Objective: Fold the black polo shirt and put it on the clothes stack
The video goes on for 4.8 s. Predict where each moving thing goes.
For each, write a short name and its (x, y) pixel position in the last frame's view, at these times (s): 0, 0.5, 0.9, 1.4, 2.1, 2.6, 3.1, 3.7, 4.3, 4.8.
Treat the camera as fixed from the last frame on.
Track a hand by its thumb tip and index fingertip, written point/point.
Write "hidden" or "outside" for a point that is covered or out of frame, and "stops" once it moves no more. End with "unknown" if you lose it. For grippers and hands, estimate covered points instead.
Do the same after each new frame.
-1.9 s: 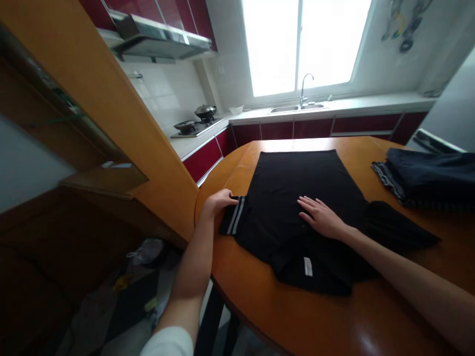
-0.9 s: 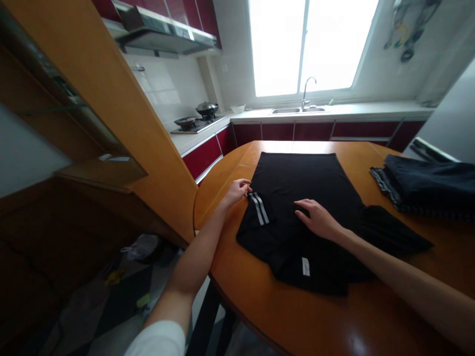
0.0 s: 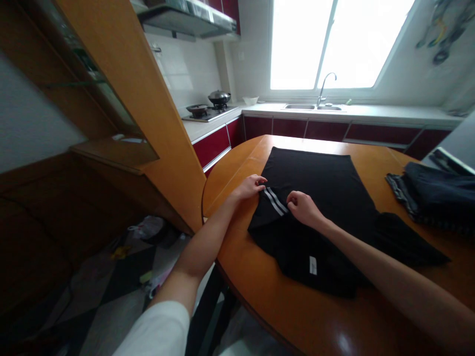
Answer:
left hand: (265, 187)/(267, 183) (266, 187)/(276, 187) (276, 219)/(278, 204) (263, 183)/(262, 185) (271, 192)/(273, 186) (270, 195)/(263, 184) (281, 204)/(278, 190) (262, 184)/(258, 174) (277, 212)/(281, 198) (264, 235)/(273, 218)

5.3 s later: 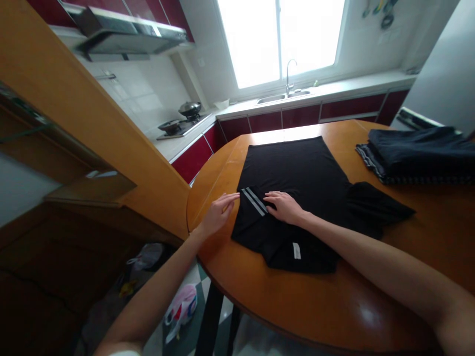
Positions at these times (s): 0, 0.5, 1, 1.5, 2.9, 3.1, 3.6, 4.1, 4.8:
left hand: (235, 201)/(242, 196) (254, 202)/(254, 189) (296, 187)/(296, 177) (324, 199)/(327, 194) (333, 195)/(334, 193) (327, 193)/(330, 192) (322, 196)/(325, 195) (320, 195)/(324, 196) (316, 195)/(321, 193)
right hand: (267, 207)/(263, 201) (265, 205)/(261, 200) (339, 178)/(336, 176) (366, 190)/(374, 183) (353, 177)/(346, 177) (345, 179)/(341, 179) (343, 179)/(343, 180) (336, 185)/(336, 175) (330, 185)/(340, 176)

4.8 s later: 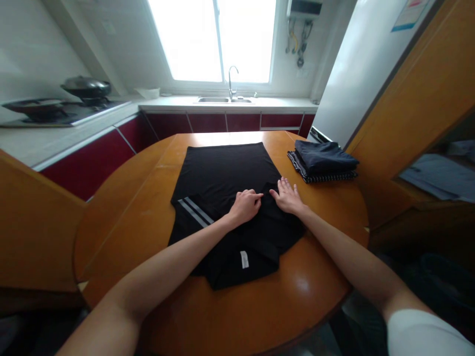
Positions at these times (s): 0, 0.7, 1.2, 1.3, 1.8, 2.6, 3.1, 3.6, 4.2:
left hand: (260, 199)/(264, 197) (260, 204)/(268, 194) (261, 202)/(266, 192) (261, 202)/(266, 192) (262, 188)/(266, 182) (266, 182)/(265, 184) (263, 175)/(264, 176) (217, 155)/(223, 153) (219, 200)/(218, 191)
right hand: (271, 188)/(278, 180) (269, 194)/(270, 183) (288, 227)/(277, 210) (295, 238)/(282, 219) (293, 178)/(288, 178) (284, 174)/(281, 176) (284, 175)/(280, 176) (277, 178)/(271, 175) (253, 206)/(253, 191)

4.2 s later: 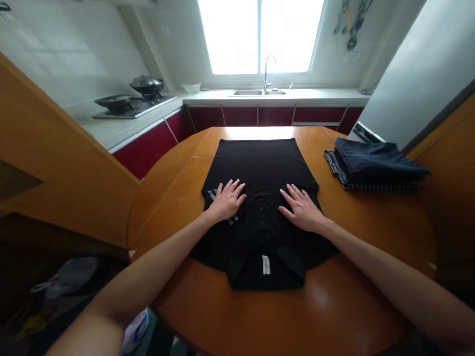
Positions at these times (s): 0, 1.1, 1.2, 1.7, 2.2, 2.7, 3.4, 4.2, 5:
right hand: (279, 207)/(281, 191) (307, 183)/(311, 173) (303, 185)/(306, 173) (282, 206)/(284, 187) unknown

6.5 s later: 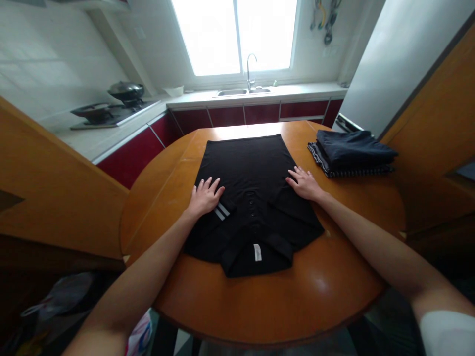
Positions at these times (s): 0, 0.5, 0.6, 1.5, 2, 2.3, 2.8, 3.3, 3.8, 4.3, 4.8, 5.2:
left hand: (224, 187)/(218, 180) (222, 192)/(225, 180) (223, 199)/(227, 186) (229, 285)/(238, 246) (231, 255)/(241, 245) (232, 234)/(220, 246) (233, 226)/(236, 215) (249, 245)/(253, 220) (255, 254)/(253, 222) (233, 272)/(232, 237) (264, 247)/(259, 214) (262, 246)/(258, 215)
right hand: (286, 178)/(288, 171) (281, 187)/(277, 176) (279, 192)/(275, 181) (295, 265)/(277, 243) (285, 248)/(278, 244) (279, 227)/(274, 222) (279, 221)/(277, 211) (266, 242)/(256, 221) (262, 247)/(256, 220) (284, 257)/(277, 227) (254, 240)/(252, 213) (256, 237)/(253, 214)

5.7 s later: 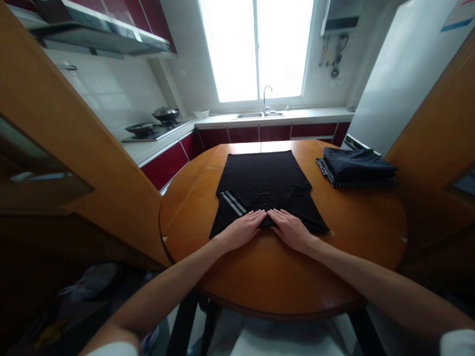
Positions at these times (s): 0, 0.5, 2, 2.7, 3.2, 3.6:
left hand: (260, 227)/(269, 215) (214, 230)/(232, 219) (221, 239)/(231, 236) (219, 233)/(223, 234) (230, 190)/(226, 197) (235, 178)/(233, 183)
right hand: (273, 226)/(266, 213) (321, 224)/(303, 212) (322, 234)/(310, 233) (326, 226)/(316, 227) (303, 184)/(302, 186) (293, 176)/(294, 178)

